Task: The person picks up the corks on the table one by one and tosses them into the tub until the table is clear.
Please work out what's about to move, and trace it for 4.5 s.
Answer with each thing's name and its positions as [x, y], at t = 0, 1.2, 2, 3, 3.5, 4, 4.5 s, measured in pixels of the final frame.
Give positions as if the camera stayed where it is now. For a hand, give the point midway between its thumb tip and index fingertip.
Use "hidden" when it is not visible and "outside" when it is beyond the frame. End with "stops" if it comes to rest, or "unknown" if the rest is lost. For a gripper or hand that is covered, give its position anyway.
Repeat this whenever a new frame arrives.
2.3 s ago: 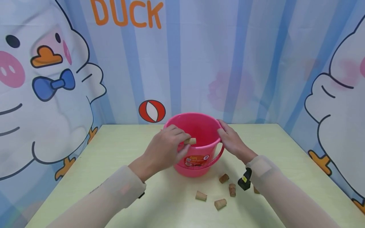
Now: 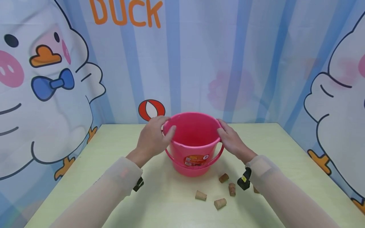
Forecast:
right hand: [212, 123] [211, 123] [211, 123] [217, 121] [221, 127] [223, 136] [224, 146]

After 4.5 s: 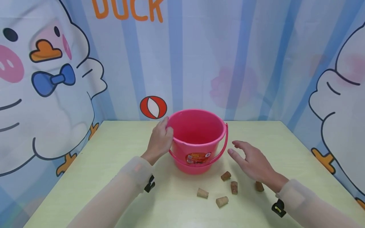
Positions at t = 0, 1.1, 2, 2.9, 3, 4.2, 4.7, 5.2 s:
light tan cork: [222, 201] [222, 201] [222, 201] [221, 201] [222, 201] [220, 179] [221, 168] [219, 152]
right hand: [226, 144] [217, 175] [216, 193] [217, 196] [217, 196] [216, 178] [215, 166] [215, 151]

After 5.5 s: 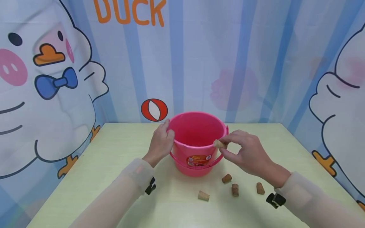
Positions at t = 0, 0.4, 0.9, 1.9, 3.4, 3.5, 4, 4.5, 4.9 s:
light tan cork: [220, 144] [216, 137] [212, 130] hidden hidden hidden hidden hidden hidden
right hand: [215, 145] [212, 138] [207, 131] [207, 130] [212, 138] [213, 139] [215, 142] [218, 147] [218, 154]

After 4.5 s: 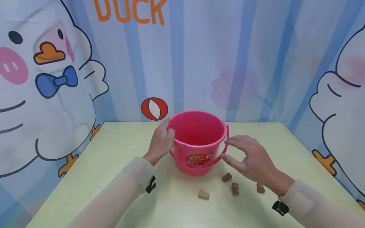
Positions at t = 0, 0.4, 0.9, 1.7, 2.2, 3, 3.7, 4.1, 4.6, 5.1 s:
right hand: [219, 146] [218, 153] [213, 163] [209, 172] [205, 177] [201, 183] [199, 187] [200, 190] [199, 190] [199, 186]

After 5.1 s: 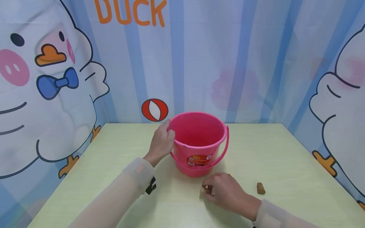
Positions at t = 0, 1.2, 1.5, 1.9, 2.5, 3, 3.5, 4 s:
light tan cork: [206, 191] [206, 175] [206, 171] [207, 165] [208, 155] [207, 144] [208, 136] [206, 132]
right hand: [199, 187] [201, 174] [201, 170] [202, 164] [203, 155] [203, 145] [203, 137] [201, 134]

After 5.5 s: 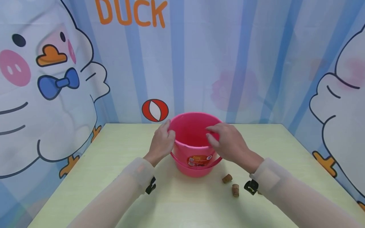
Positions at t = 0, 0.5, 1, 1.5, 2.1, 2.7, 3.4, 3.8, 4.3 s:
right hand: [204, 133] [204, 137] [210, 138] [216, 140] [224, 144] [224, 151] [221, 161] [220, 165] [222, 172]

